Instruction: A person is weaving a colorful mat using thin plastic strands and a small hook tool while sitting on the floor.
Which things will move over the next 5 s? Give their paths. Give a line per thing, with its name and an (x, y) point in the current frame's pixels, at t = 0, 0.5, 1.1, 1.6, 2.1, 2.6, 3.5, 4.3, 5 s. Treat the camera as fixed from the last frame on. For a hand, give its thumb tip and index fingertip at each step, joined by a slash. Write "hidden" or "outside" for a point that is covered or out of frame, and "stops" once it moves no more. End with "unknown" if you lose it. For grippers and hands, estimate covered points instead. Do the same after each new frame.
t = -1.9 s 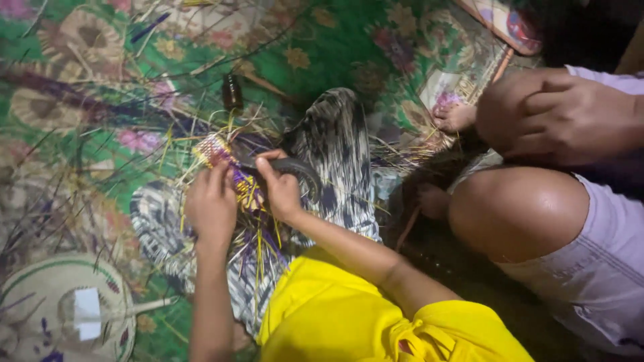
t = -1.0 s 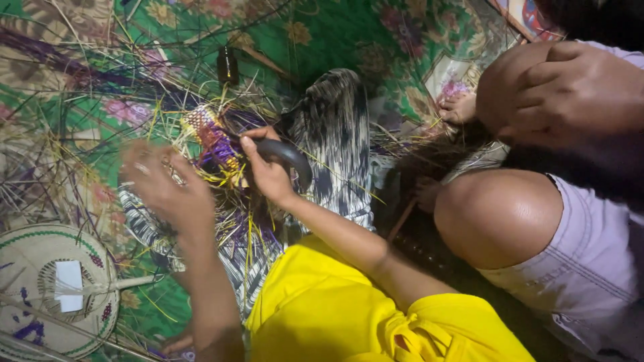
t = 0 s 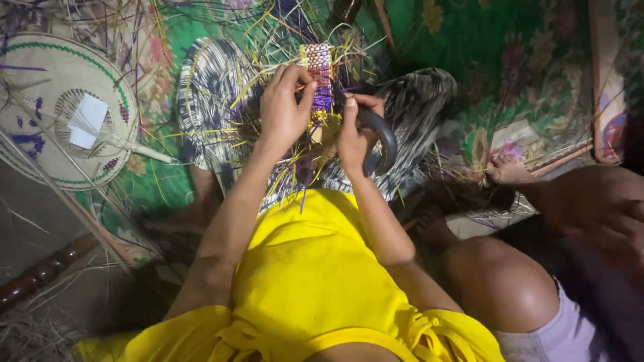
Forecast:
blade tool with curved black handle: (370, 120) (373, 124) (373, 126) (370, 132) (367, 136) (377, 125) (378, 127) (384, 121) (378, 134)
left hand: (311, 85)/(305, 83) (319, 95)/(317, 96) (321, 98)/(318, 100) (329, 109)/(324, 111) (331, 109)/(326, 112) (319, 108)/(318, 99) (319, 111)/(323, 93) (322, 96)/(319, 94) (323, 97)/(319, 98)
right hand: (351, 102)/(353, 101) (352, 106)/(355, 107) (349, 107)/(353, 110) (342, 111)/(347, 115) (340, 114)/(344, 116) (356, 109)/(357, 111) (359, 110)/(360, 108) (363, 105)/(365, 106) (355, 112)/(357, 115)

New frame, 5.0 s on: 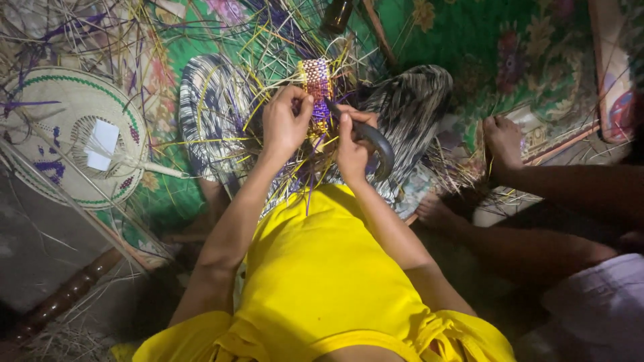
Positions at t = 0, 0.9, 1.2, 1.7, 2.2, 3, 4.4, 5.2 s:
blade tool with curved black handle: (369, 134) (364, 131) (363, 130) (362, 131) (355, 119) (344, 131) (353, 129) (328, 163)
colorful woven piece with loose strands: (318, 97) (312, 98) (313, 98) (314, 92) (285, 94) (287, 92) (290, 89) (298, 86)
left hand: (312, 100)/(309, 102) (304, 111)/(299, 104) (301, 106)/(303, 105) (309, 109)/(308, 109) (276, 115)/(272, 101) (279, 111)/(278, 110) (301, 116)/(294, 117) (297, 95)/(291, 98)
right hand: (344, 113)/(346, 116) (338, 115)/(341, 117) (334, 113)/(337, 114) (333, 114)/(335, 115) (335, 109)/(337, 103) (322, 119)/(323, 118) (329, 115)/(335, 113) (304, 138)/(308, 137)

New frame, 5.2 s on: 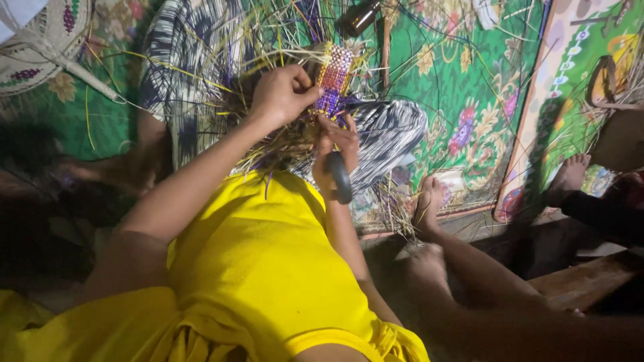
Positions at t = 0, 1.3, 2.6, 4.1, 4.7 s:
blade tool with curved black handle: (336, 166) (358, 127) (366, 115) (354, 125) (351, 125)
colorful woven piece with loose strands: (332, 84) (334, 84) (341, 80) (343, 76) (338, 73)
left hand: (316, 91)/(306, 89) (317, 71)/(317, 74) (328, 81)/(325, 73) (329, 76)/(331, 74) (325, 80)/(326, 85)
right hand: (324, 134)/(328, 135) (341, 101)/(350, 113) (351, 88)/(352, 95) (342, 91)/(340, 96) (338, 93)/(337, 101)

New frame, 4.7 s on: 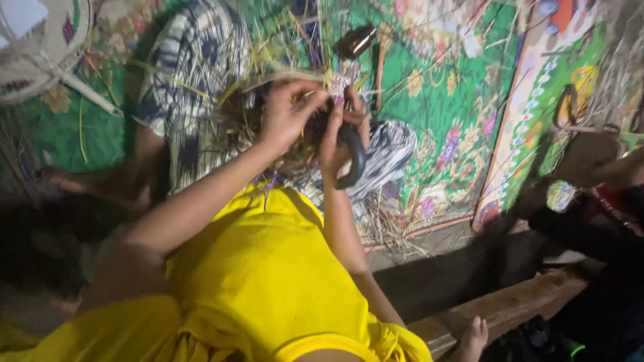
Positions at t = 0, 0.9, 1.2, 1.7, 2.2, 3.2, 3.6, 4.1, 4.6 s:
blade tool with curved black handle: (351, 138) (357, 134) (358, 136) (367, 127) (370, 127) (369, 129) (367, 131) stops
colorful woven piece with loose strands: (339, 88) (343, 92) (344, 95) (344, 91) (345, 94) (352, 94) (350, 93) (354, 92) (350, 96)
left hand: (326, 94)/(327, 99) (335, 85)/(327, 85) (337, 92)/(332, 89) (325, 80)/(321, 82) (332, 86)/(322, 91) (336, 92)/(330, 87) (332, 83)/(328, 87) (341, 92)/(337, 90) (331, 87)/(326, 94)
right hand: (339, 107)/(337, 115) (343, 103)/(344, 110) (342, 106)/(343, 114) (351, 103)/(352, 111) (353, 104)/(358, 112) (355, 104)/(360, 114) (353, 106)/(353, 114) (355, 105)/(355, 115) (357, 109)/(359, 116)

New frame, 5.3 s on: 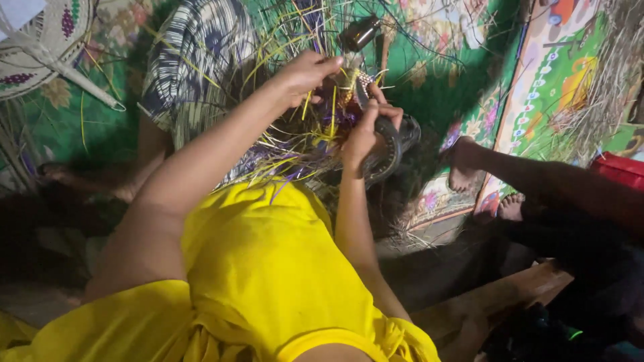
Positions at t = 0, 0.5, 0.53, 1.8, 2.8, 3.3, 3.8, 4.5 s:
blade tool with curved black handle: (384, 127) (396, 134) (397, 135) (364, 144) (387, 151) (380, 158) (376, 160) (377, 162)
colorful woven piece with loose strands: (355, 88) (362, 93) (363, 94) (359, 94) (361, 101) (354, 104) (362, 105) (370, 109)
left hand: (341, 61)/(337, 78) (345, 61)/(343, 33) (339, 62)/(341, 31) (340, 93)/(335, 94) (331, 125)/(327, 117) (327, 113)/(325, 110) (331, 104)/(333, 106) (338, 104)/(342, 103)
right hand: (373, 105)/(375, 112) (384, 112)/(388, 122) (384, 111)/(387, 122) (356, 116)/(355, 126) (382, 130)/(380, 138) (373, 130)/(371, 140) stops

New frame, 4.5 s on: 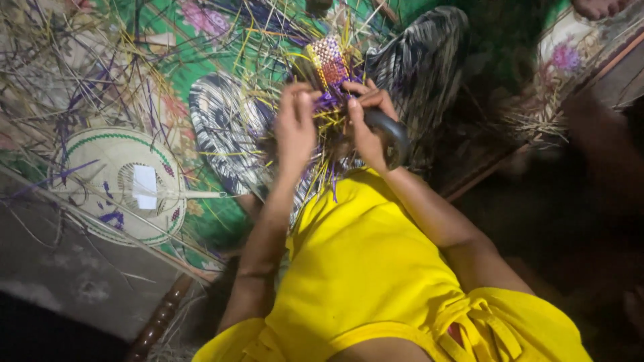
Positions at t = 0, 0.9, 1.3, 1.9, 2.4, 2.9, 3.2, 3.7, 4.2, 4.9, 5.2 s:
blade tool with curved black handle: (379, 119) (375, 127) (388, 119) (381, 123) (385, 124) (378, 125) (376, 128) (364, 137) (370, 126) (366, 137) (389, 130)
colorful woven piece with loose strands: (333, 74) (334, 75) (329, 78) (330, 73) (327, 76) (327, 76) (327, 76) (321, 79) (318, 77) (320, 80) (324, 80)
left hand: (306, 98)/(311, 91) (323, 102)/(326, 101) (313, 97)/(315, 99) (313, 98)/(317, 99) (318, 112)/(319, 109) (323, 112)/(325, 109) (320, 112)/(323, 110) (314, 113)/(314, 116) (296, 106)/(300, 107) (276, 109)/(278, 113) (292, 80)/(322, 36)
right hand: (350, 98)/(356, 110) (346, 102)/(352, 116) (360, 99)/(363, 109) (349, 103)/(356, 112) (353, 107)/(359, 118) (346, 107)/(353, 116) (346, 108)/(353, 117) (333, 110)/(339, 121) (339, 106)/(345, 117) (334, 114)/(340, 125) (352, 121)/(362, 121)

